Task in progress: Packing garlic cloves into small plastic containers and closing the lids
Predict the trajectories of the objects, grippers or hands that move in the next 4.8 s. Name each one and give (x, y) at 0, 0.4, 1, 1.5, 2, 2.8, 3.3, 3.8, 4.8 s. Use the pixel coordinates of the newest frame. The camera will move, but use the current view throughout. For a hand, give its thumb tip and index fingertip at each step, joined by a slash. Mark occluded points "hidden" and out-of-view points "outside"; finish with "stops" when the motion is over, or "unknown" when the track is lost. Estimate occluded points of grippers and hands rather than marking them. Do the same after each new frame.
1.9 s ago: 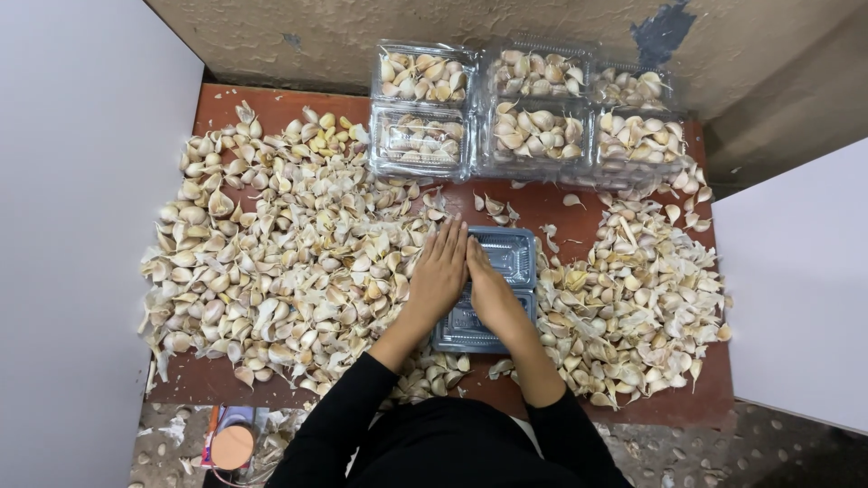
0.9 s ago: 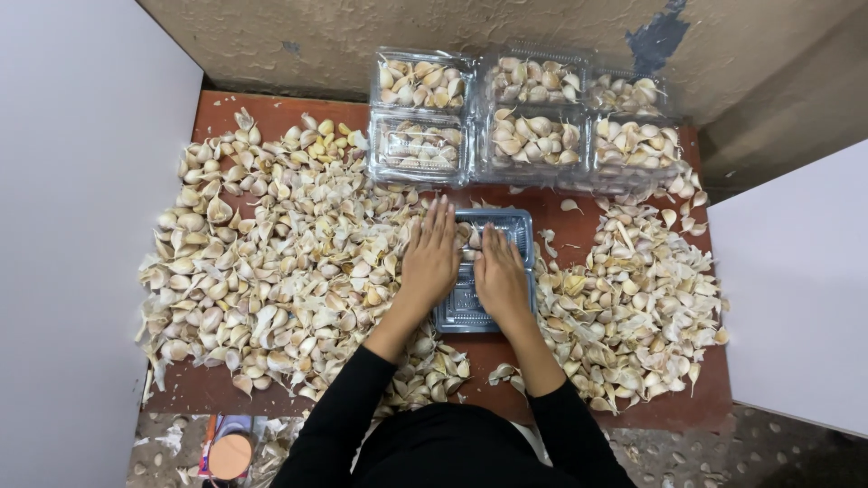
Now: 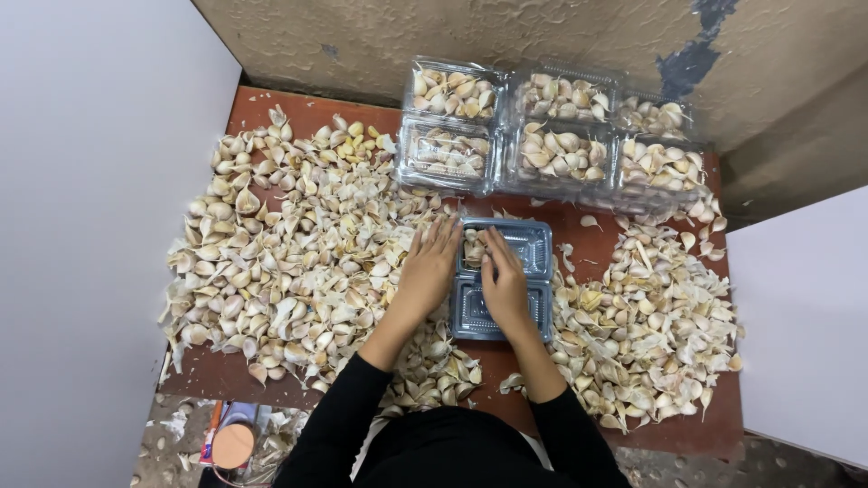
left hand: (451, 265)/(462, 227) (345, 261)/(357, 231) (361, 284)/(358, 269) (336, 244)/(327, 224) (384, 235)/(381, 215) (368, 247)/(359, 230) (390, 246)/(386, 219) (374, 231)/(389, 212) (358, 220)/(369, 223)
right hand: (485, 258)/(484, 231) (388, 320)/(357, 287) (383, 311)/(365, 285) (424, 237)/(415, 218) (422, 248)/(419, 224) (411, 247)/(409, 223) (413, 238)/(418, 218) (407, 236)/(413, 213) (414, 233)/(396, 228)

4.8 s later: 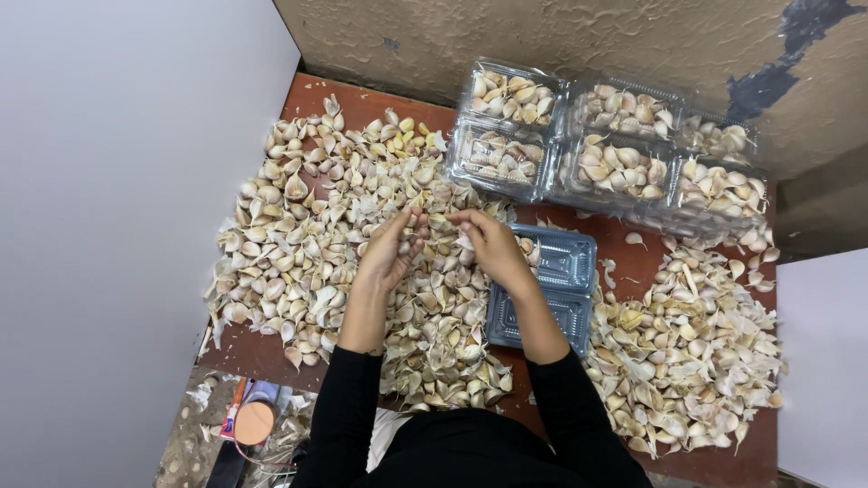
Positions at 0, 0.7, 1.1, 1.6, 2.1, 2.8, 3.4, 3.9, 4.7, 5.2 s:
small bunch of garlic cloves: hidden hidden (399, 229) (398, 227) (403, 231) (413, 231) (407, 233) (456, 247) (492, 234) (486, 233)
few garlic cloves: hidden hidden hidden hidden hidden hidden (456, 242) (495, 241) (575, 256) (553, 257)
left hand: (406, 212)/(416, 215) (410, 241)/(400, 232) (425, 234)/(419, 236) (420, 231)/(420, 234) (420, 222)/(419, 242) (431, 227)/(435, 227) (419, 228)/(428, 231) (453, 226)/(462, 241) (494, 219)/(502, 229) (490, 221)/(496, 230)
right hand: (465, 229)/(448, 223) (473, 267)/(454, 246) (454, 241)/(440, 227) (454, 233)/(442, 211) (450, 224)/(460, 190) (463, 268)/(441, 245) (453, 265)/(443, 249) (506, 230)/(487, 221) (570, 249)/(563, 237) (566, 248)/(566, 234)

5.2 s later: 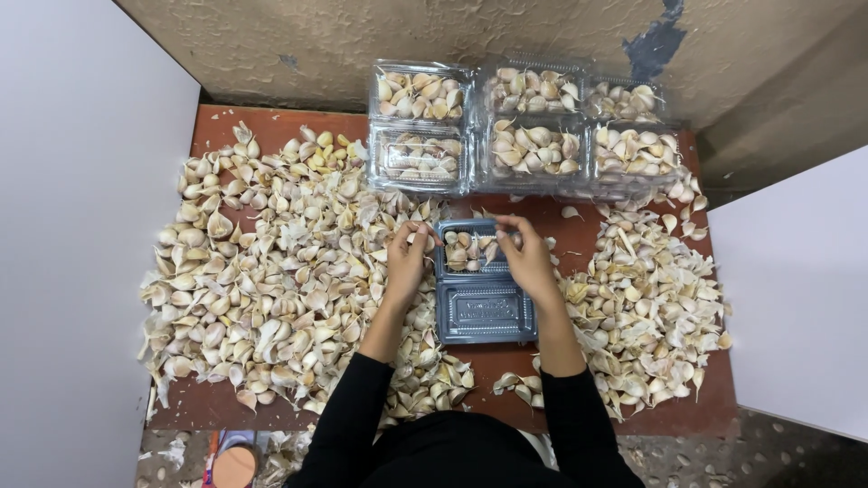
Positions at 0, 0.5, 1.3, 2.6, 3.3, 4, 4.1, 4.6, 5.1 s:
small bunch of garlic cloves: (419, 239) (422, 239) (425, 232) (426, 242) (435, 240) (461, 248) (458, 246) (452, 244) (469, 237)
left hand: (421, 226)/(429, 233) (423, 226)/(430, 232) (423, 230)/(431, 217) (427, 233)/(438, 224) (430, 236)/(440, 219) (475, 247)/(475, 233) (470, 244)/(472, 232) (452, 251)/(457, 224) (471, 241)/(477, 220)
right hand: (501, 238)/(499, 224) (497, 253)/(500, 232) (471, 251)/(467, 232) (486, 252)/(490, 233) (487, 252)/(486, 230) (503, 256)/(499, 242) (505, 259)/(500, 252) (494, 266)/(492, 260) (475, 259)/(478, 238)

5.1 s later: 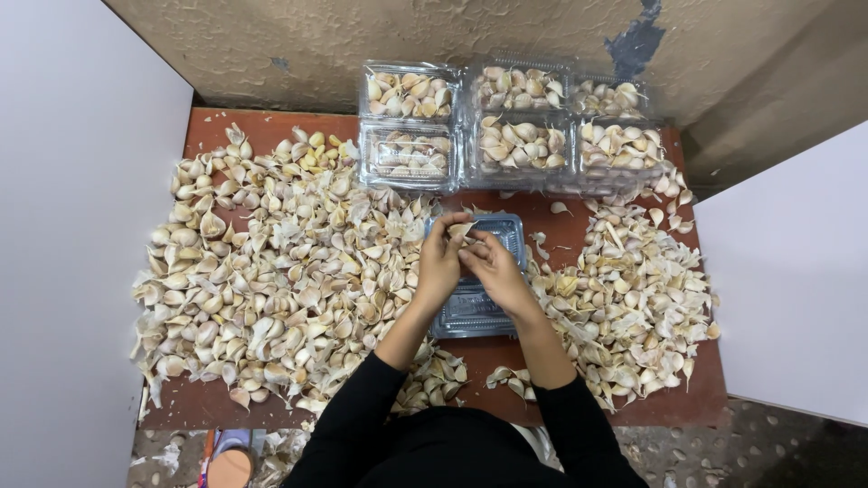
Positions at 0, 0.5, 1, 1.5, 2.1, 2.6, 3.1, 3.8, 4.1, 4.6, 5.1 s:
small bunch of garlic cloves: (458, 233) (479, 249) (480, 246) stops
left hand: (460, 236)/(465, 215) (474, 239)/(487, 227) (480, 254)/(480, 227) (482, 248)/(466, 213) (324, 247)/(310, 215) (325, 251)/(334, 221) (327, 253)/(335, 222) (306, 257)/(313, 256) (353, 280)/(346, 249) (339, 258)/(340, 247) (346, 264)/(347, 236)
right hand: (464, 254)/(467, 234) (495, 241)/(498, 231) (490, 243)/(487, 233) (490, 240)/(491, 220) (372, 243)/(365, 205) (335, 320)/(322, 298) (366, 245)/(344, 227) (321, 240)/(288, 213) (372, 287)/(347, 247) (382, 237)/(371, 227) (381, 226)/(369, 217)

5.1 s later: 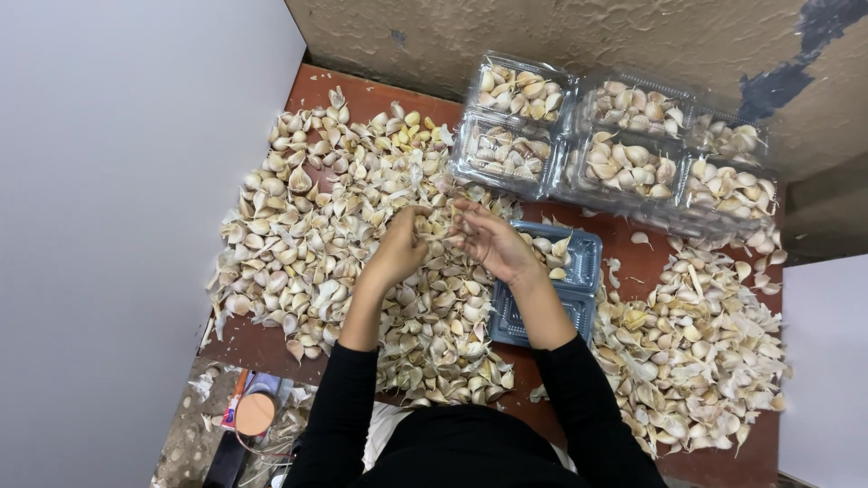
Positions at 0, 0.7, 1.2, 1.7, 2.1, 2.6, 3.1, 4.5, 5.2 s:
handful of garlic cloves: hidden hidden hidden (421, 219) (394, 215) (399, 222) (411, 242) (441, 239) (552, 260)
several pale garlic cloves: hidden hidden hidden (470, 234) (466, 230) (463, 225) (457, 234) (499, 244) (560, 256)
left hand: (427, 248)/(433, 220) (392, 214)/(391, 213) (431, 232)/(429, 221) (425, 222)/(415, 223) (404, 205)/(411, 212) (385, 201)/(401, 201) (435, 246)/(433, 253) (431, 222)/(444, 224) (538, 233)/(552, 238)
right hand: (469, 218)/(457, 206) (456, 228)/(454, 201) (436, 230)/(442, 220) (467, 217)/(460, 210) (426, 262)/(426, 248) (472, 212)/(457, 209) (453, 230)/(445, 228) (516, 221)/(492, 220) (595, 242)/(568, 234)

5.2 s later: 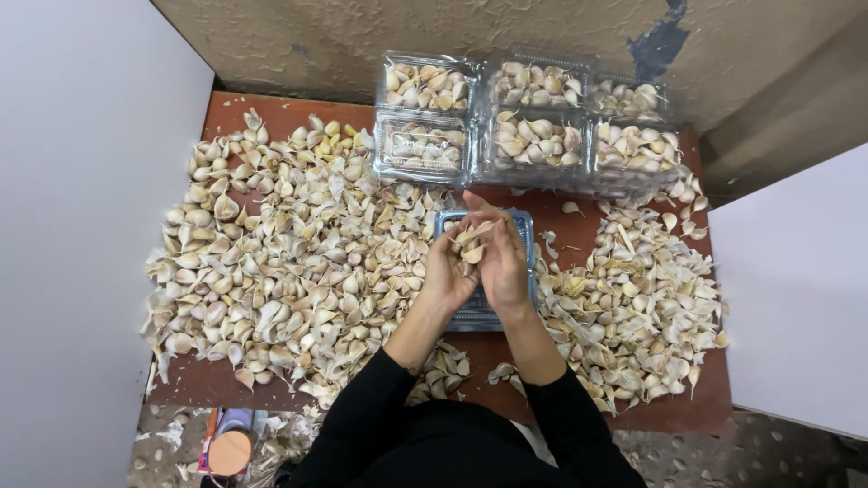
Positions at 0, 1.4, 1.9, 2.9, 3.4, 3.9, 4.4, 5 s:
handful of garlic cloves: (469, 244) (432, 241) (430, 242) (462, 252) (455, 253) (455, 250) (453, 258) (430, 245)
several pale garlic cloves: (476, 239) (506, 235) (509, 251) (506, 246) (503, 245) (504, 243) (508, 238) (503, 245)
left hand: (454, 220)/(471, 223) (426, 213)/(438, 211) (423, 213)/(434, 212) (461, 226)/(477, 233) (454, 227)/(467, 232) (451, 226)/(474, 221) (446, 240)/(465, 237) (420, 223)/(442, 209)
right hand: (499, 220)/(475, 216) (509, 242)/(507, 228) (519, 252)/(516, 251) (511, 228)/(515, 220) (507, 246)/(506, 244) (511, 234)/(506, 225) (460, 262)/(456, 241) (510, 239)/(499, 235)

